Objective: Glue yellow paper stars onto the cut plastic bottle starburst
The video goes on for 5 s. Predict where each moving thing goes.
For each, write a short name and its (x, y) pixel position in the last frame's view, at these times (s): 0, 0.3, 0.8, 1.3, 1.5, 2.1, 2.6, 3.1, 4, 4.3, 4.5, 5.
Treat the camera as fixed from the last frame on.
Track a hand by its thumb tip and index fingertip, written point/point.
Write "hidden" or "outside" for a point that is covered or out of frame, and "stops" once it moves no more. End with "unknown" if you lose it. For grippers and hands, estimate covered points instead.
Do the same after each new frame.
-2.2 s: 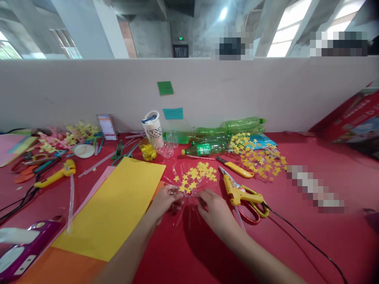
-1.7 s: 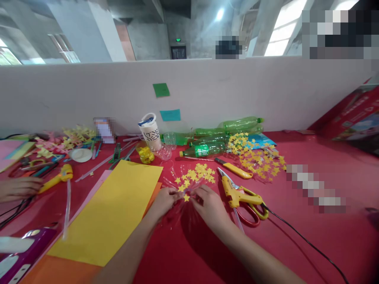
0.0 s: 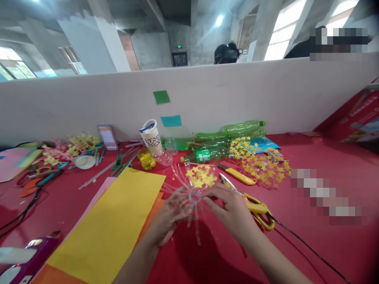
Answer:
clear plastic bottle starburst: (195, 196) (195, 199) (196, 198) (193, 199) (193, 200) (193, 197) (193, 198) (190, 202) (188, 206) (189, 209) stops
left hand: (190, 207)/(187, 187) (198, 202)/(193, 192) (198, 203)/(194, 195) (197, 204)/(192, 199) (198, 204)/(195, 203) (198, 203)/(193, 195) (197, 205)/(191, 192) (190, 207)/(189, 198) (170, 212)/(171, 196) (169, 209)/(170, 198) (168, 208)/(169, 198) (161, 191)/(157, 186)
right hand: (207, 196)/(203, 202) (206, 201)/(201, 203) (201, 204)/(198, 210) (201, 207)/(197, 209) (201, 206)/(198, 209) (203, 218)/(197, 212) (206, 211)/(204, 206) (219, 189)/(217, 188) (211, 215)/(206, 218) (214, 223)/(207, 225) (213, 228)/(203, 225) (220, 173)/(218, 174)

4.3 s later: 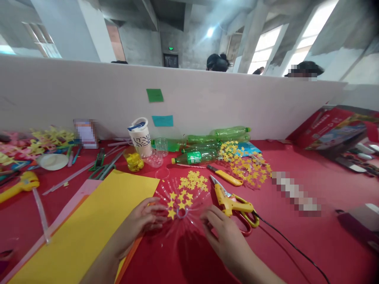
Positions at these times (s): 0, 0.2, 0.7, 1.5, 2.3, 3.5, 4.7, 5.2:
yellow hot glue gun: (227, 204) (227, 204) (227, 204) (227, 204) (227, 204) (233, 191) (240, 205) (240, 205)
yellow paper star: hidden hidden hidden (201, 172) (212, 210) (191, 201) (196, 192) (196, 192)
left hand: (162, 213)/(162, 201) (160, 213)/(161, 202) (154, 194)/(149, 189) (153, 191)/(152, 188) (208, 221)/(210, 219) (191, 203)/(192, 207) (196, 193)/(198, 197) (195, 193)/(198, 197)
right hand: (208, 225)/(201, 227) (208, 230)/(198, 228) (213, 175)/(211, 176) (199, 173)/(198, 169) (216, 207)/(216, 211) (235, 200)/(232, 193) (231, 215)/(223, 216) (231, 214)/(223, 215)

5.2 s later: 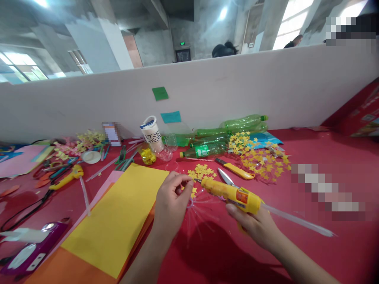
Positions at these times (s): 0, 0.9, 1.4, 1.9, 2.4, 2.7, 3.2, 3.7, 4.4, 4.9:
yellow paper star: (192, 181) (187, 188) (188, 198) (171, 203) (182, 204) (186, 206) (188, 205) stops
left hand: (191, 182)/(194, 186) (188, 187)/(188, 192) (193, 199)/(192, 201) (178, 206)/(179, 205) (187, 206)/(189, 204) (188, 208)/(192, 204) (190, 208)/(194, 206) stops
right hand: (226, 203)/(219, 204) (259, 206)/(245, 197) (203, 207)/(197, 207) (206, 203)/(205, 205) (199, 207)/(198, 210) stops

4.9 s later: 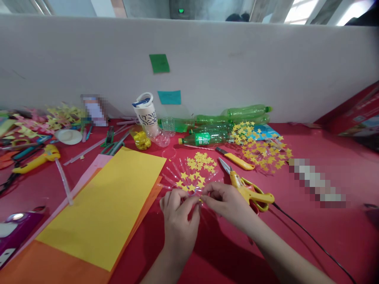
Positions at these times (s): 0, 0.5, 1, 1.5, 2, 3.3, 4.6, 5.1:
clear plastic bottle starburst: (192, 192) (192, 191) (192, 192) (192, 192) (192, 192) (208, 159) (202, 166) (202, 166)
yellow paper star: (200, 200) (200, 197) (200, 190) (200, 190) (200, 190) hidden hidden hidden
left hand: (195, 201)/(199, 199) (195, 200)/(198, 196) (190, 202)/(193, 202) (159, 174)/(160, 175) (162, 176)/(168, 179) (205, 162)/(198, 157) (201, 171)/(193, 164) (202, 172)/(195, 164)
right hand: (205, 199)/(203, 200) (208, 191)/(206, 193) (226, 179)/(223, 183) (226, 198)/(220, 197) (205, 204)/(205, 192) (232, 156)/(228, 157) (222, 168)/(215, 173) (219, 169)/(214, 161)

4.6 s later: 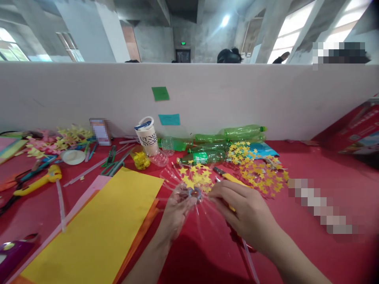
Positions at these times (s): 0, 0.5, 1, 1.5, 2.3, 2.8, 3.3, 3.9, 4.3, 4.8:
clear plastic bottle starburst: (196, 193) (196, 194) (196, 194) (196, 193) (193, 190) (187, 192) (194, 196) stops
right hand: (215, 198)/(208, 203) (212, 198)/(207, 190) (213, 198)/(207, 190) (212, 198)/(206, 200) (213, 198)/(205, 189) (201, 214)/(193, 207) (211, 206)/(203, 202) (206, 206)/(200, 195) (206, 204)/(200, 197) (208, 209)/(198, 206)

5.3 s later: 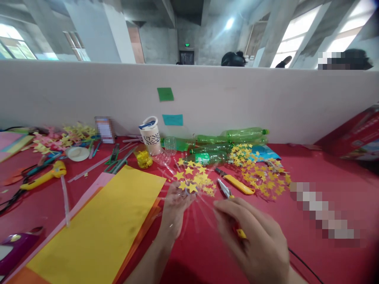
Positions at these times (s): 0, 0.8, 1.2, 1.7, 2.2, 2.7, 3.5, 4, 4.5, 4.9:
clear plastic bottle starburst: (190, 189) (190, 190) (191, 190) (191, 191) (191, 190) (195, 191) (192, 192) (185, 203) (182, 209) (183, 210)
left hand: (191, 194)/(183, 185) (194, 197)/(186, 188) (192, 195)/(187, 192) (192, 196)/(184, 190) (193, 198)/(185, 190) (197, 199)/(190, 185) (193, 198)/(186, 198) (181, 215)/(178, 192) (168, 206)/(168, 194) (164, 215)/(161, 191)
right hand: (218, 214)/(211, 207) (204, 209)/(198, 208) (203, 211)/(196, 206) (223, 201)/(217, 198) (219, 203)/(215, 204) (218, 204)/(211, 208) (228, 189)/(227, 183) (203, 197)/(201, 199) (201, 207)/(201, 201) (209, 182)/(209, 183)

